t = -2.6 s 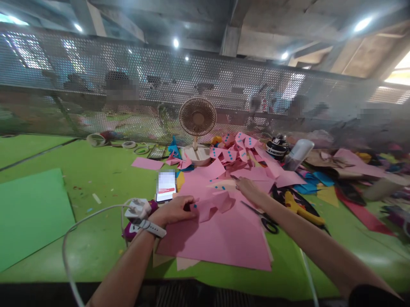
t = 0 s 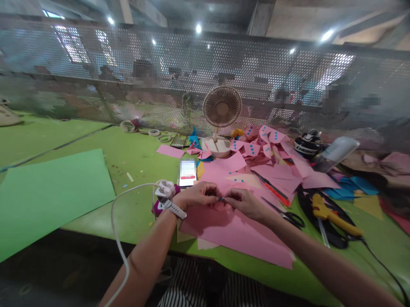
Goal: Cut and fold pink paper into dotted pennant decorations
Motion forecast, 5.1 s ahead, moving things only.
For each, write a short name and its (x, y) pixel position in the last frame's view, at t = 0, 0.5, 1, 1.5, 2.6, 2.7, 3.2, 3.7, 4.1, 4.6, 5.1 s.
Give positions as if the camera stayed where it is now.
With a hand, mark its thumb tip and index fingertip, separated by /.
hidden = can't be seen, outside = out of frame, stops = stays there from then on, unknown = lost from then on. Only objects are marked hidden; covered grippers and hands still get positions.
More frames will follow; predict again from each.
folded pink paper pennant: (223, 205) (223, 204) (223, 203) (222, 199) (226, 196) (226, 195) (227, 188) (226, 187) (226, 186) stops
left hand: (222, 201)/(220, 201) (222, 201)/(220, 200) (222, 201)/(219, 200) (220, 202)/(218, 196) (221, 206)/(216, 199) (221, 204)/(218, 197) (223, 201)/(220, 191) (223, 198)/(221, 180) (223, 196)/(222, 178) (223, 194)/(223, 173) (223, 194)/(223, 174)
right hand: (224, 199)/(226, 204) (224, 199)/(225, 203) (227, 198)/(227, 202) (228, 200)/(227, 204) (226, 208)/(232, 209) (227, 205)/(231, 208) (227, 200)/(226, 202) (229, 196)/(228, 198) stops

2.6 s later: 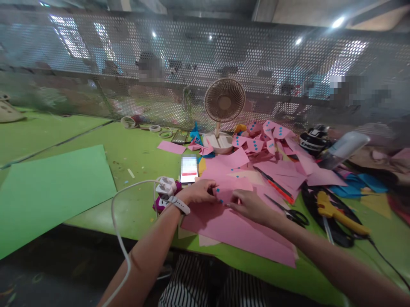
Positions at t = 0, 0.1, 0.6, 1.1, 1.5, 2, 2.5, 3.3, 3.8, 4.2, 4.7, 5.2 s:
folded pink paper pennant: (227, 193) (228, 191) (229, 185) (228, 184) (228, 183) (227, 181) (227, 181) (225, 187) (224, 189) stops
small blue paper dot: (220, 201) (221, 199) (223, 196) (225, 193) (226, 191) (226, 190) (226, 191) (224, 190) (224, 191) stops
left hand: (222, 203)/(218, 196) (223, 201)/(220, 193) (224, 198)/(221, 187) (224, 195)/(223, 177) (224, 193)/(224, 174) (224, 191)/(225, 169) (224, 191)/(225, 170) (225, 199)/(228, 179) (225, 200)/(230, 183) (225, 201)/(230, 183) (225, 201)/(231, 185) (226, 194)/(230, 187)
right hand: (228, 205)/(234, 206) (229, 202)/(233, 205) (229, 197)/(227, 199) (231, 193)/(230, 195) (232, 190)/(231, 192) (231, 191)/(230, 194) (229, 191)/(229, 194) (229, 190)/(228, 194) (228, 193)/(228, 195) (228, 192)/(226, 194) stops

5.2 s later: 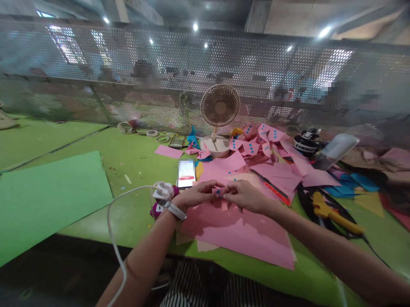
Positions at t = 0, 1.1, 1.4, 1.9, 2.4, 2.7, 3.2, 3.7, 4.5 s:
yellow hot glue gun: (324, 209) (324, 209) (324, 209) (324, 209) (323, 205) (323, 207) (322, 207) (339, 206) (247, 190)
folded pink paper pennant: (220, 194) (224, 190) (226, 187) (233, 183) (221, 170) (221, 170) (223, 171) (223, 172) (226, 175)
small blue paper dot: (218, 194) (215, 191) (219, 187) (220, 183) (214, 173) (215, 172) (216, 174) stops
left hand: (224, 198)/(227, 191) (224, 197)/(225, 186) (223, 193)/(225, 179) (219, 188)/(215, 180) (215, 178)/(211, 175) (215, 178)/(212, 176) (215, 179)/(213, 178) (216, 179)/(214, 179) (216, 179)/(215, 182)
right hand: (223, 198)/(222, 201) (227, 184)/(232, 190) (232, 179)/(237, 185) (255, 181)/(253, 180) (327, 210)/(321, 203) (337, 224)/(328, 206) (332, 219)/(325, 206) (341, 214)/(340, 204) (238, 199)/(240, 198)

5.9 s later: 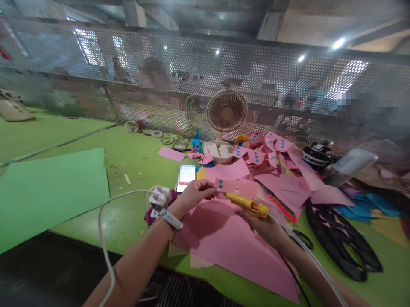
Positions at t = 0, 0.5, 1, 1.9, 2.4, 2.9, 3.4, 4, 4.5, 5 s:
yellow hot glue gun: (250, 206) (251, 206) (250, 205) (249, 209) (321, 228) (323, 229) stops
folded pink paper pennant: (231, 187) (231, 187) (231, 186) (231, 187) (217, 170) (218, 171) (221, 175) stops
small blue paper dot: (221, 186) (221, 186) (221, 186) (221, 185) (211, 169) (211, 170) (212, 172) (213, 173) stops
left hand: (219, 190)/(217, 193) (219, 190)/(217, 193) (219, 190)/(217, 192) (219, 190)/(218, 192) (211, 176)/(208, 176) (211, 176)/(208, 176) (211, 178)/(210, 177) stops
right hand: (238, 212)/(238, 211) (238, 212)/(236, 206) (237, 212)/(236, 206) (240, 215)/(245, 217) (319, 236)/(315, 220) (303, 212)/(299, 210) (246, 190)/(245, 188) (244, 189)/(244, 188) (245, 189)/(244, 187) (248, 188)/(247, 185)

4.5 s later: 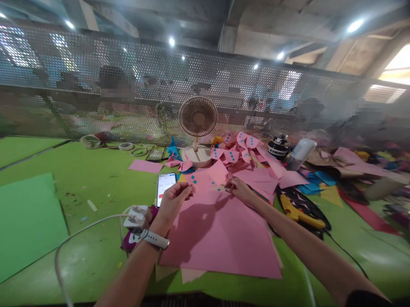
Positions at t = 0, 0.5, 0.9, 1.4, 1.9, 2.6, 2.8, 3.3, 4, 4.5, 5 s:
right hand: (228, 190)/(226, 188) (230, 188)/(228, 186) (230, 186)/(228, 187) (229, 188)/(224, 188) (227, 192)/(226, 186) (228, 190)/(225, 191) (227, 190)/(224, 192) (232, 202)/(229, 205) (232, 199)/(230, 202) (232, 195)/(229, 197) (224, 194)/(222, 199)

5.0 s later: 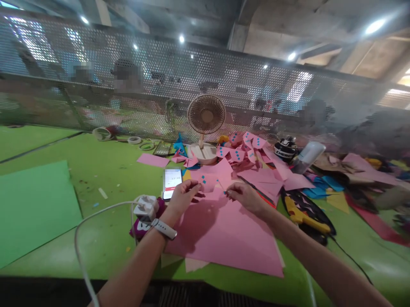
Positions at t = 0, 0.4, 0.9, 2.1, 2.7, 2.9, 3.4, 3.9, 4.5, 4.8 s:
small blue paper dot: (225, 193) (210, 193) (210, 195) hidden hidden hidden (212, 195) (215, 193) stops
left hand: (204, 185)/(202, 187) (209, 189)/(205, 192) (209, 189)/(205, 192) (209, 191)/(205, 195) (209, 192)/(204, 196) (209, 192)/(204, 196) (208, 191)/(206, 193) (209, 192)/(205, 188) (211, 192)/(207, 184) (210, 191)/(207, 184)
right hand: (229, 191)/(227, 196) (212, 192)/(210, 195) (214, 198)/(212, 198) (212, 201)/(211, 203) (214, 202)/(213, 205) (213, 202)/(212, 205) (216, 195)/(216, 199) (216, 194)/(218, 197) (216, 190)/(216, 193) (216, 190)/(215, 192)

